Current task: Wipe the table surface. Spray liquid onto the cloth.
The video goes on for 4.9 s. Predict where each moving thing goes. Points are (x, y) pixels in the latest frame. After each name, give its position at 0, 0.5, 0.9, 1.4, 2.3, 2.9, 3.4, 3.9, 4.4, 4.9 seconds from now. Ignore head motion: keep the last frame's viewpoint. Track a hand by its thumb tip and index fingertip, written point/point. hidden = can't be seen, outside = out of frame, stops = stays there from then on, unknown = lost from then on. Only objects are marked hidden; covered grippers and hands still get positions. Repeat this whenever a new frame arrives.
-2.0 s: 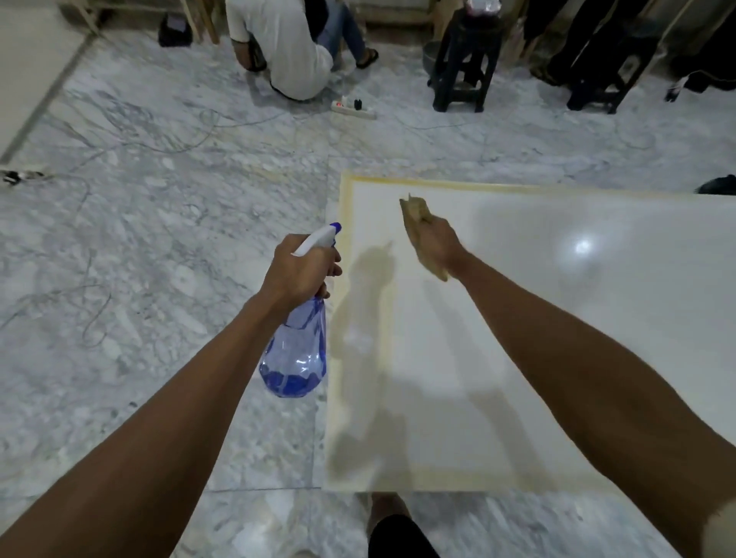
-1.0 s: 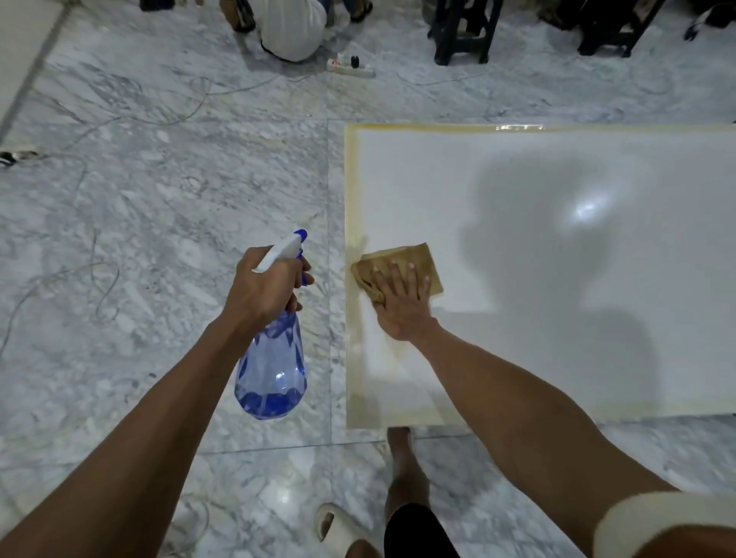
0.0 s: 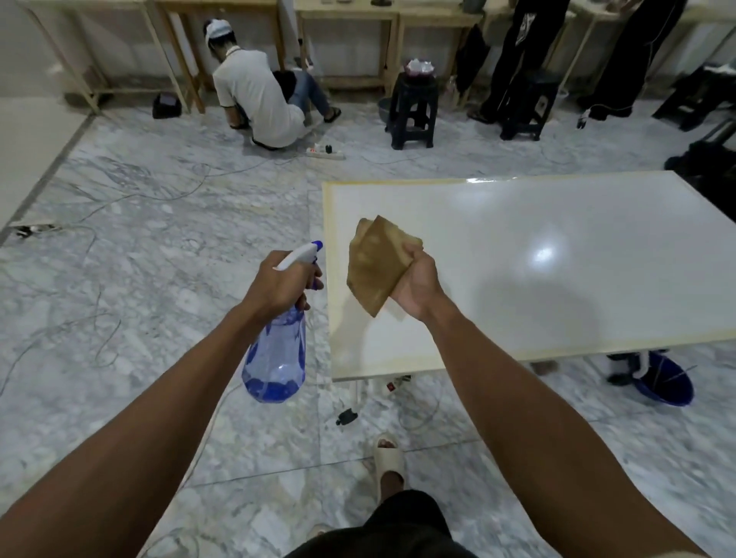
blue spray bottle: (278, 343) (268, 393) (263, 385) (240, 260) (250, 207) (242, 213) (236, 253) (235, 352) (257, 439) (244, 485)
tan cleaning cloth: (377, 262) (352, 283) (331, 282) (342, 227) (330, 182) (331, 192) (333, 236) (340, 309) (343, 387) (329, 385)
left hand: (311, 253)/(312, 282) (313, 294)/(309, 325) (296, 280)/(292, 313) (269, 193)/(269, 213) (267, 181)/(271, 186) (259, 187)/(263, 187) (257, 219)/(261, 221) (261, 300)/(268, 306) (282, 369)/(292, 376) (279, 396)/(285, 410)
right hand: (405, 244)/(383, 243) (385, 255)/(353, 259) (359, 252)/(331, 260) (345, 198)/(335, 212) (315, 187)/(319, 184) (318, 199)/(322, 192) (320, 245)/(324, 233) (323, 323)/(325, 308) (325, 404)/(326, 384) (363, 357)/(332, 362)

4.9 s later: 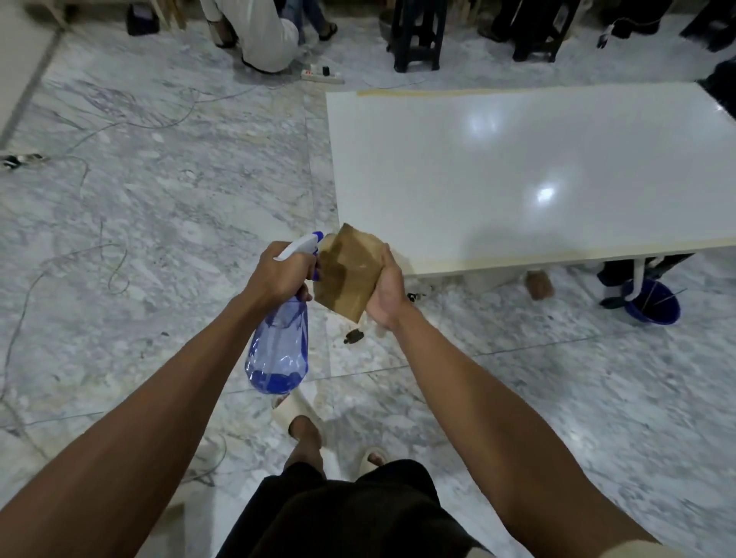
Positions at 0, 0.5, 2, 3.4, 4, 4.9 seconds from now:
blue spray bottle: (281, 337) (223, 252) (248, 127) (232, 155) (245, 199) (278, 310)
tan cleaning cloth: (347, 272) (302, 179) (322, 102) (336, 112) (341, 152) (352, 239)
left hand: (306, 264)/(313, 276) (268, 171)/(260, 197) (268, 89)/(266, 106) (249, 117)/(250, 130) (266, 155)/(266, 167) (294, 250)/(294, 267)
right hand: (380, 243)/(349, 252) (327, 153)/(297, 163) (322, 89)/(332, 76) (328, 116)/(340, 100) (333, 155)/(346, 138) (341, 243)/(358, 222)

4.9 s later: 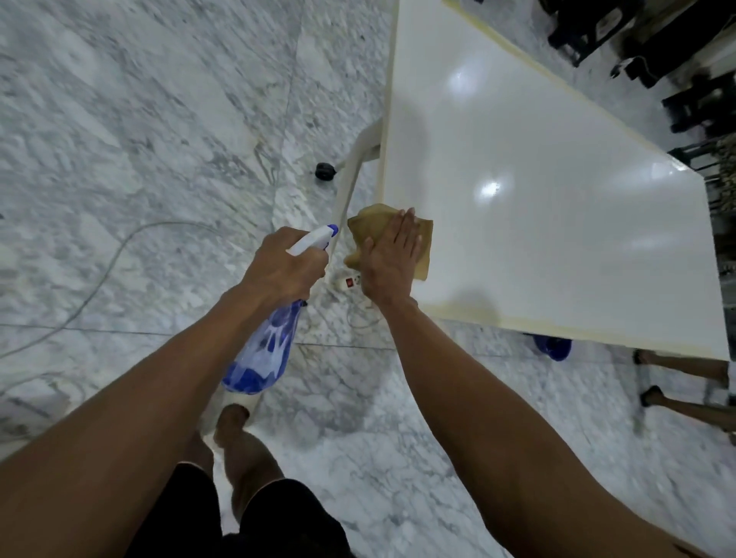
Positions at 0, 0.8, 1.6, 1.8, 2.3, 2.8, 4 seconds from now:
blue spray bottle: (267, 339) (234, 408) (244, 425) (285, 351) (416, 341) (508, 459) (537, 432)
tan cleaning cloth: (389, 238) (383, 289) (446, 285) (470, 208) (420, 146) (436, 261) (396, 297)
left hand: (320, 245)/(309, 268) (307, 312)/(303, 332) (379, 286)/(366, 329) (449, 191)/(411, 252) (450, 183)/(443, 223) (507, 353)/(486, 369) (499, 403)/(500, 398)
right hand: (373, 238)/(405, 216) (342, 320)/(389, 273) (502, 270)/(459, 260) (543, 202)/(483, 181) (466, 108)/(408, 122) (473, 216)/(418, 249) (405, 326)/(367, 301)

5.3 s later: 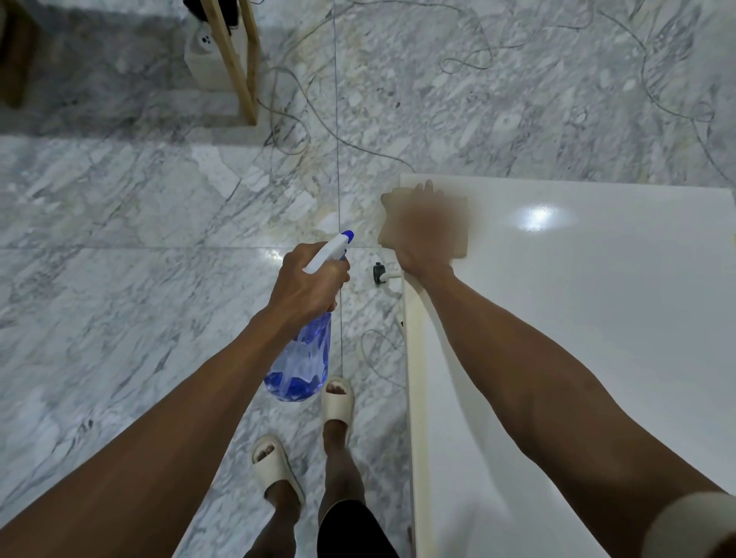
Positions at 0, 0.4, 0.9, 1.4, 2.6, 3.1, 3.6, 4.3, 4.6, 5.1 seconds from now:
blue spray bottle: (302, 349) (305, 412) outside outside outside outside outside outside outside outside
tan cleaning cloth: (423, 221) (428, 284) (439, 439) outside outside outside outside outside outside (476, 551)
left hand: (334, 266)/(343, 277) (342, 329)/(352, 338) (344, 534)/(352, 557) outside outside outside outside outside outside outside
right hand: (401, 215)/(423, 191) (405, 277)/(428, 253) (414, 437)/(440, 402) outside outside outside outside outside outside outside/(459, 511)

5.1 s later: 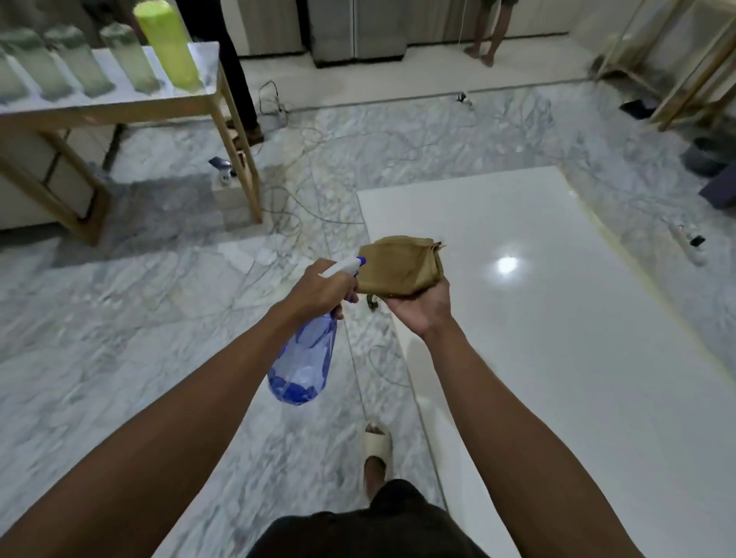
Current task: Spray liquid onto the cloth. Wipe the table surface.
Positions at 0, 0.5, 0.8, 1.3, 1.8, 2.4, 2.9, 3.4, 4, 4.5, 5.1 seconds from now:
blue spray bottle: (305, 353) (285, 224) (277, 201) (280, 197) (279, 212) (288, 224) (304, 250) (324, 303) (353, 381) (361, 505) outside
tan cleaning cloth: (399, 266) (354, 179) (351, 167) (371, 160) (365, 196) (367, 197) (370, 210) (380, 241) (399, 303) (427, 392) (474, 538)
left hand: (356, 267)/(348, 296) (323, 169)/(319, 185) (311, 153)/(311, 171) (306, 150)/(305, 168) (299, 171)/(297, 188) (308, 183)/(306, 201) (321, 210)/(321, 218) (337, 253)/(339, 267) (359, 327)/(366, 328) (370, 432)/(377, 438) outside
right hand: (421, 254)/(389, 254) (363, 168)/(344, 176) (361, 158)/(346, 163) (375, 151)/(378, 165) (348, 193)/(369, 181) (352, 195)/(372, 181) (357, 209)/(378, 192) (364, 240)/(390, 220) (382, 302)/(408, 279) (412, 393)/(437, 362) (454, 539)/(483, 498)

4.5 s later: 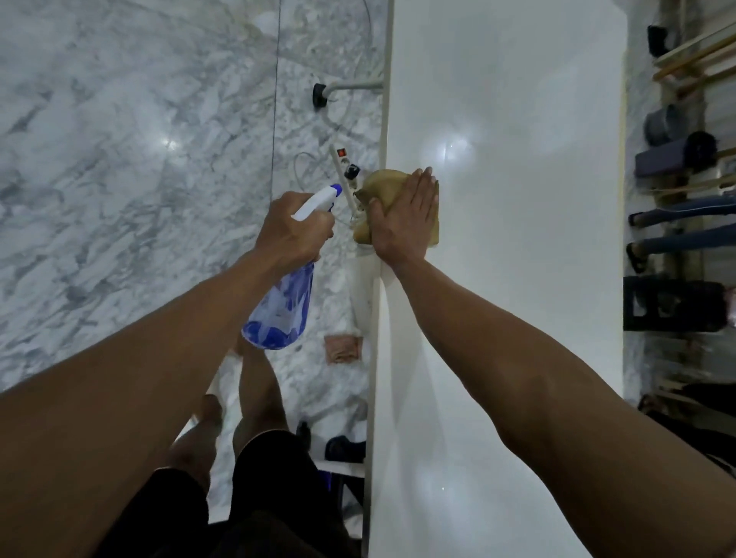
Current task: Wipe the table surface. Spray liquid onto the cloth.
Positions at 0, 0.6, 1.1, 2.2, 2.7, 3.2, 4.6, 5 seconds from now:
blue spray bottle: (282, 297) (278, 445) outside outside outside outside outside outside
tan cleaning cloth: (394, 206) (390, 357) (385, 470) outside outside outside outside outside
left hand: (320, 218)/(327, 228) (329, 373)/(333, 372) (327, 539)/(323, 523) outside outside outside outside outside
right hand: (377, 200)/(423, 175) (370, 354)/(415, 326) (365, 470)/(410, 437) outside outside outside outside outside

